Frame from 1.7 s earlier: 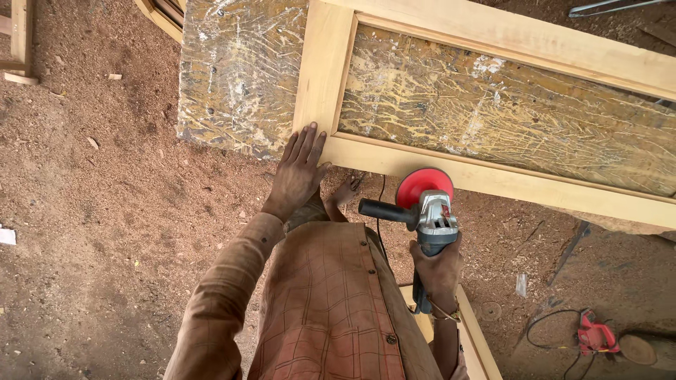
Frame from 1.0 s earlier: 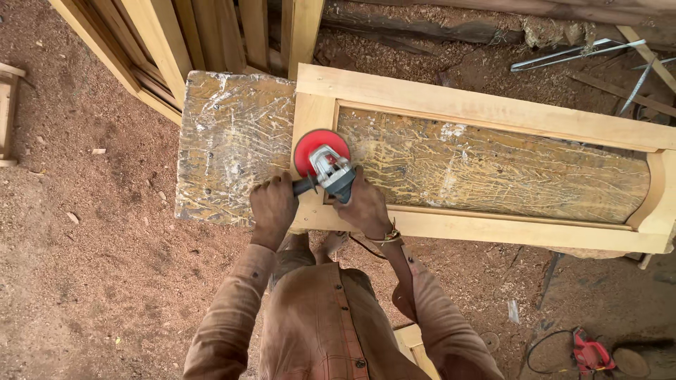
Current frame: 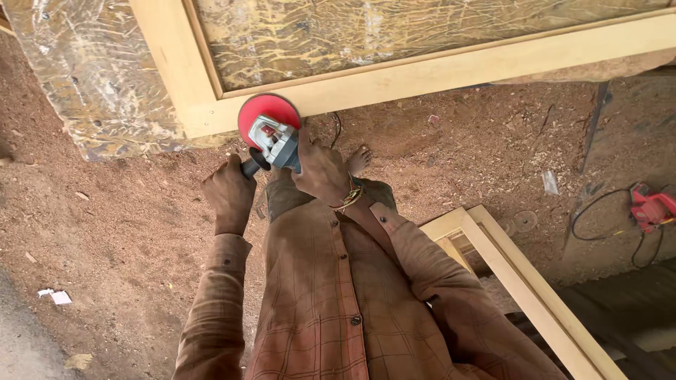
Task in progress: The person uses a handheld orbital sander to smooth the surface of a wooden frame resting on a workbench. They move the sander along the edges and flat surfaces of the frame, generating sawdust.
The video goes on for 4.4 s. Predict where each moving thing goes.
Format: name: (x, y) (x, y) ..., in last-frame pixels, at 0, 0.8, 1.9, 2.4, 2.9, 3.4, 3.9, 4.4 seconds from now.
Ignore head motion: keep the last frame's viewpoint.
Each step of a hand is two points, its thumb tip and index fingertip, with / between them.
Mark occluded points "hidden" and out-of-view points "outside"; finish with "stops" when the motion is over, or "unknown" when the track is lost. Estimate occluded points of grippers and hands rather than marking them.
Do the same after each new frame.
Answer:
handheld sander with red disc: (274, 139) (361, 125) (557, 70) (576, 55) (609, 65) (608, 69) (621, 90) (664, 90)
light wooden door frame with curved end: (401, 80) (401, 80) (401, 80) (401, 80) (401, 80) (401, 80) (401, 80) outside
left hand: (243, 163)/(240, 166) (313, 144)/(313, 139) (505, 58)/(507, 53) (522, 56)/(522, 52) (552, 63)/(557, 57) (553, 87)/(557, 81) (573, 105)/(575, 96) (542, 88)/(569, 45)
right hand: (294, 167)/(306, 128) (367, 158)/(394, 124) (546, 102)/(581, 87) (575, 88)/(607, 71) (604, 92)/(629, 81) (613, 96)/(639, 76) (629, 117)/(655, 97) (640, 116)/(669, 106)

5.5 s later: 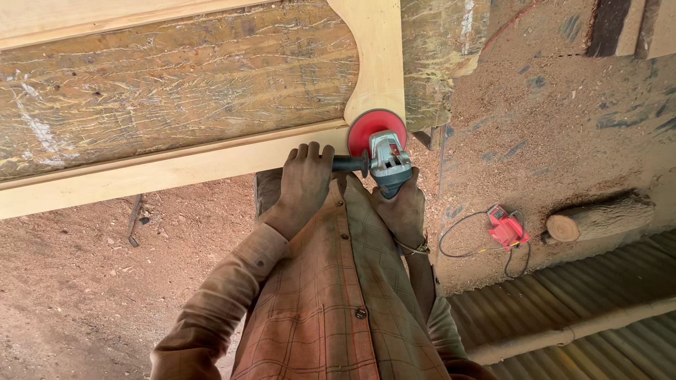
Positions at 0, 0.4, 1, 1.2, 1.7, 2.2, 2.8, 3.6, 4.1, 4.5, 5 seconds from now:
handheld sander with red disc: (386, 156) (379, 135) (384, 47) (385, 33) (379, 69) (382, 142) (375, 166) (372, 126) (364, 71) (341, 13) (371, 51)
left hand: (322, 174)/(324, 159) (324, 142)/(322, 139) (319, 63)/(322, 49) (330, 44)/(329, 32) (321, 80)/(320, 75) (328, 148)/(329, 140) (327, 169)/(328, 159) (321, 131)/(322, 115) (312, 77)/(310, 73) (283, 38)/(283, 27) (315, 61)/(314, 62)
right hand: (375, 189)/(403, 172) (372, 168)/(398, 154) (373, 84)/(400, 61) (380, 75)/(408, 48) (374, 112)/(401, 82) (378, 180)/(403, 157) (366, 197)/(393, 181) (356, 157)/(388, 142) (355, 109)/(384, 90) (337, 59)/(368, 27) (362, 91)/(394, 63)

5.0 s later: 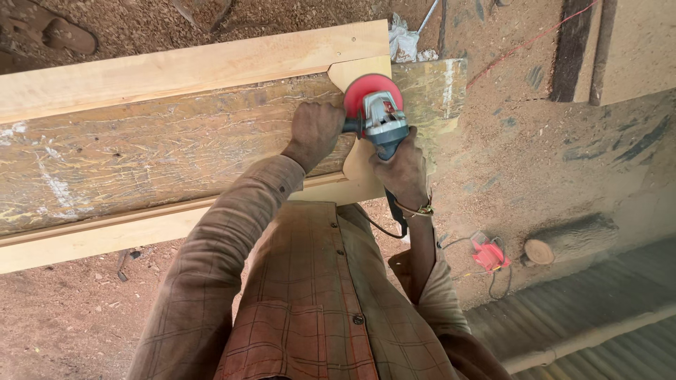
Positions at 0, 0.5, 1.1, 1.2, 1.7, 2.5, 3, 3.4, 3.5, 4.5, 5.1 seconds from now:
handheld sander with red disc: (381, 117) (356, 89) (393, 171) (392, 145) (379, 200) (380, 189) (391, 99) (403, 205) (400, 222) (372, 181) (370, 87)
left hand: (329, 122)/(329, 123) (302, 103)/(303, 97) (348, 165)/(348, 165) (347, 140)/(344, 145) (332, 192)/(331, 188) (336, 183)/(334, 181) (338, 90)/(340, 88) (361, 192)/(360, 191) (363, 210)/(361, 209) (331, 171)/(331, 167) (318, 89)/(318, 77)
right hand: (375, 153)/(402, 129) (354, 130)/(380, 109) (381, 201)/(409, 183) (377, 182)/(409, 162) (369, 234)/(394, 216) (364, 219)/(391, 205) (373, 134)/(401, 119) (382, 227)/(410, 218) (380, 244)/(408, 236) (356, 205)/(381, 199) (358, 127)/(386, 108)

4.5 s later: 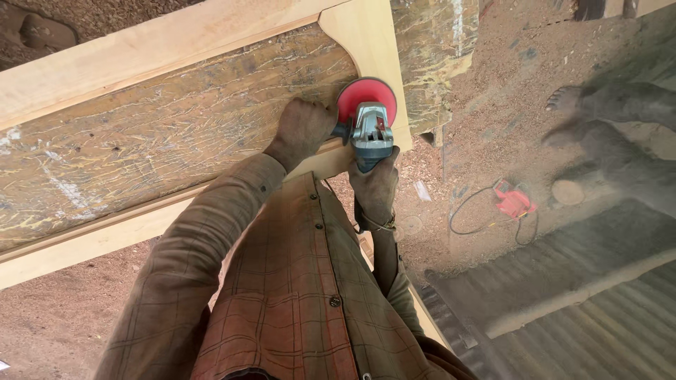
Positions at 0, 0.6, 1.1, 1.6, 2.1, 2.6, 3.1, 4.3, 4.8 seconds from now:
handheld sander with red disc: (371, 129) (348, 9) (391, 153) (387, 124) outside outside outside (309, 21) (444, 145)
light wooden door frame with curved end: (148, 50) (148, 50) (148, 50) (148, 50) (148, 50) (148, 50) (148, 50) (148, 50) (136, 61)
left hand: (323, 124)/(322, 120) (289, 27)/(285, 10) (350, 147)/(350, 147) (340, 120)/(339, 120) (313, 6)/outside outside outside (230, 52)/(194, 17) (282, 186)/(256, 151)
right hand: (356, 160)/(385, 148) (339, 64)/(371, 33) (372, 182)/(399, 174) (365, 156)/(395, 144) (357, 41)/(389, 14) (351, 5)/outside (299, 20)/outside (314, 70)/(338, 35) (417, 170)/(455, 149)

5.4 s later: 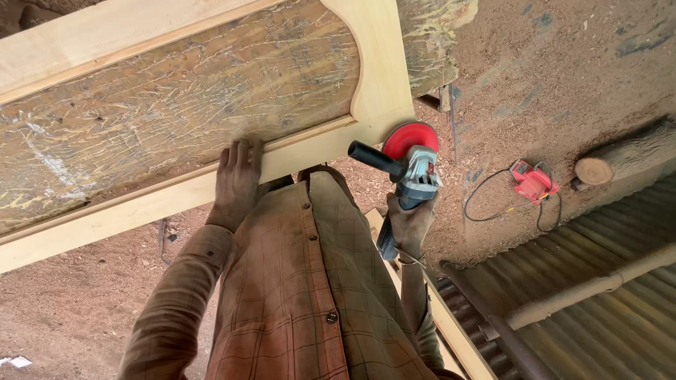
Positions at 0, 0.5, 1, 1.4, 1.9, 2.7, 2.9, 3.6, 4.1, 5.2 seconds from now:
handheld sander with red disc: (415, 173) (441, 221) (380, 143) (371, 113) (352, 38) (368, 157) (360, 125) (355, 120) (355, 90) outside
light wooden door frame with curved end: (132, 28) (33, 17) stops
left hand: (274, 185)/(262, 144) (354, 182)/(368, 140) (310, 160)/(319, 125) (317, 111)/(317, 108) (291, 43)/(287, 36) (329, 137)/(327, 136) (311, 112)/(309, 109) (302, 113)/(303, 110) (298, 78)/(298, 77) outside
right hand: (392, 198)/(424, 187) (414, 228)/(438, 227) (364, 169)/(388, 159) (354, 147)/(381, 136) (339, 76)/(372, 59) (345, 172)/(375, 164) (337, 156)/(365, 148) (340, 155)/(369, 144) (335, 124)/(369, 113) outside

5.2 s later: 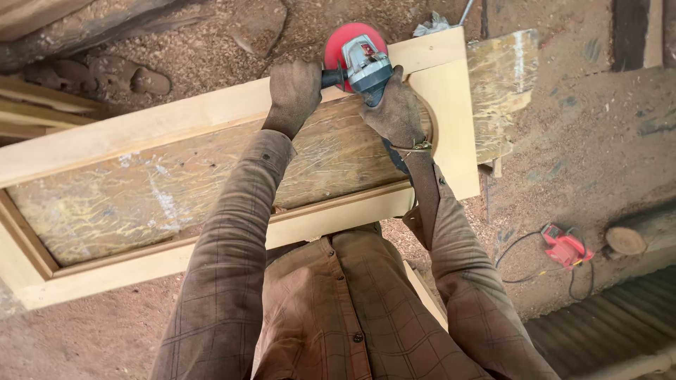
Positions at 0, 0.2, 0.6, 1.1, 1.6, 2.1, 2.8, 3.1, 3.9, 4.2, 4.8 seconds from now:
handheld sander with red disc: (363, 66) (316, 79) (181, 119) (168, 130) (333, 116) (401, 99) (108, 162) (124, 156) (459, 171) (472, 136) (421, 66)
left hand: (312, 84)/(312, 80) (271, 99)/(269, 93) (155, 152)/(151, 148) (144, 164)/(142, 160) (290, 131)/(288, 127) (363, 100)/(362, 104) (105, 192)/(99, 192) (120, 186)/(111, 186) (400, 152)/(399, 144) (419, 109)/(419, 105) (347, 70)/(351, 62)
right hand: (366, 112)/(393, 78) (322, 116)/(344, 81) (197, 151)/(207, 112) (186, 164)/(192, 121) (334, 153)/(358, 123) (391, 136)/(415, 112) (129, 195)/(126, 157) (144, 192)/(145, 152) (436, 200)/(475, 183) (447, 167)/(483, 151) (404, 107)/(428, 84)

